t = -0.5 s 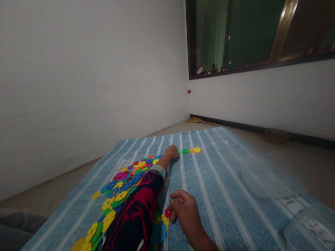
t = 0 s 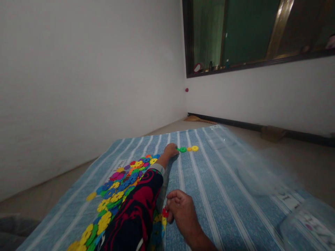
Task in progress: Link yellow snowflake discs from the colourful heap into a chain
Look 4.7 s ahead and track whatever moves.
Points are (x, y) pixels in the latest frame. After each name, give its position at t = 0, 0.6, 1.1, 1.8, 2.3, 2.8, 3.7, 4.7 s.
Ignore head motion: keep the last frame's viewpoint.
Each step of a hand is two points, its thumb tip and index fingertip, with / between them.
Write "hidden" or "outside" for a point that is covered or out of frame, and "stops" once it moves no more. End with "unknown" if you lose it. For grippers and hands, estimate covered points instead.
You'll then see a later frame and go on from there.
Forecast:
left hand: (177, 153)/(177, 150) (179, 152)/(177, 149) (170, 157)/(170, 153) (104, 209)/(107, 205) (96, 225)/(99, 219) (96, 227)/(101, 222) (97, 225)/(102, 220) (123, 233)/(126, 220)
right hand: (169, 202)/(167, 200) (168, 203)/(166, 201) (168, 203)/(167, 201) (171, 209)/(171, 205) (171, 211)/(172, 206) (170, 214)/(170, 209) (168, 215)/(168, 210) (168, 216)/(168, 212)

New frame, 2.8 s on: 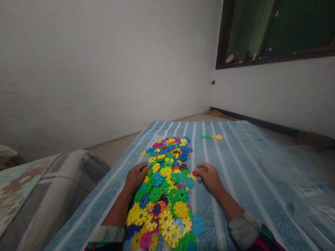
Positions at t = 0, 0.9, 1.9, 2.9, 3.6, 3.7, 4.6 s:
yellow snowflake disc: (166, 172) (166, 172) (167, 171) (168, 170) (181, 175) stops
left hand: (148, 167)/(149, 167) (150, 166)/(150, 165) (166, 174)/(167, 167) (165, 171)/(164, 172) (179, 177)/(177, 179) (180, 177)/(178, 179) (179, 176)/(181, 176)
right hand: (197, 170)/(197, 168) (196, 171)/(195, 169) (196, 171)/(195, 170) (195, 171)/(195, 170) (183, 176)/(183, 176) (183, 175)/(183, 176) (181, 178)/(182, 177)

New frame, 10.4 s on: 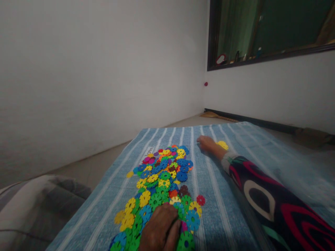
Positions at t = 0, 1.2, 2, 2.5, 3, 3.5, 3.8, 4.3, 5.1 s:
left hand: (178, 223)/(180, 215) (164, 217)/(171, 215) (170, 208)/(173, 200) (183, 227)/(181, 210) (178, 240)/(180, 225) outside/(186, 225) (177, 239)/(178, 216) (180, 229)/(178, 210) (168, 221)/(174, 215)
right hand: (201, 145)/(197, 144) (206, 218)/(199, 217) (220, 235)/(214, 239) (221, 233)/(214, 237) stops

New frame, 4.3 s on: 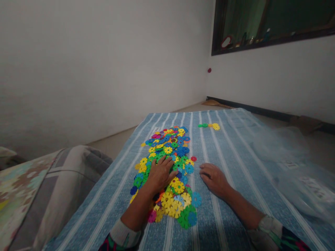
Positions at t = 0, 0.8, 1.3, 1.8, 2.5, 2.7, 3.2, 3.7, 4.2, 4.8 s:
yellow snowflake disc: (178, 187) (178, 187) (178, 187) (178, 187) (178, 187) (178, 187) (181, 184) (182, 182) (184, 175) (182, 171)
left hand: (177, 172)/(176, 164) (169, 168)/(173, 166) (173, 174)/(174, 174) (176, 185)/(175, 180) (181, 188)/(175, 188) (182, 194)/(177, 190) (180, 191)/(179, 186) (180, 185)/(178, 184) (187, 177)/(184, 179) (185, 174)/(186, 176)
right hand: (203, 175)/(199, 177) (203, 175)/(199, 177) (203, 174)/(199, 177) (203, 174)/(199, 177) (203, 174)/(200, 176) (203, 174)/(200, 176) (203, 173)/(200, 176) (202, 173)/(199, 175) (192, 181)/(188, 179) (186, 174)/(184, 180)

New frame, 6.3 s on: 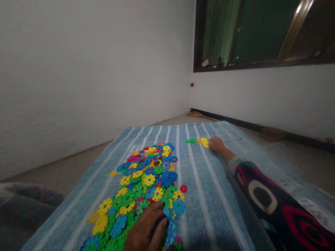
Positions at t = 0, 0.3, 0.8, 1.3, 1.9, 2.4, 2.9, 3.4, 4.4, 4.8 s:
yellow snowflake disc: hidden hidden hidden hidden outside outside outside (184, 243) (191, 236) (193, 230)
left hand: (164, 223)/(165, 213) (160, 216)/(161, 213) (156, 212)/(159, 213) (160, 213)/(161, 214) (159, 214)/(161, 217) (159, 214)/(160, 217) (159, 215)/(160, 217) (164, 218)/(163, 221) (161, 219)/(168, 218) (175, 200)/(175, 199)
right hand: (211, 145)/(209, 143) (210, 152)/(208, 150) (204, 218)/(201, 220) outside outside outside outside (185, 246)/(184, 239) (189, 235)/(191, 225) (192, 230)/(193, 219)

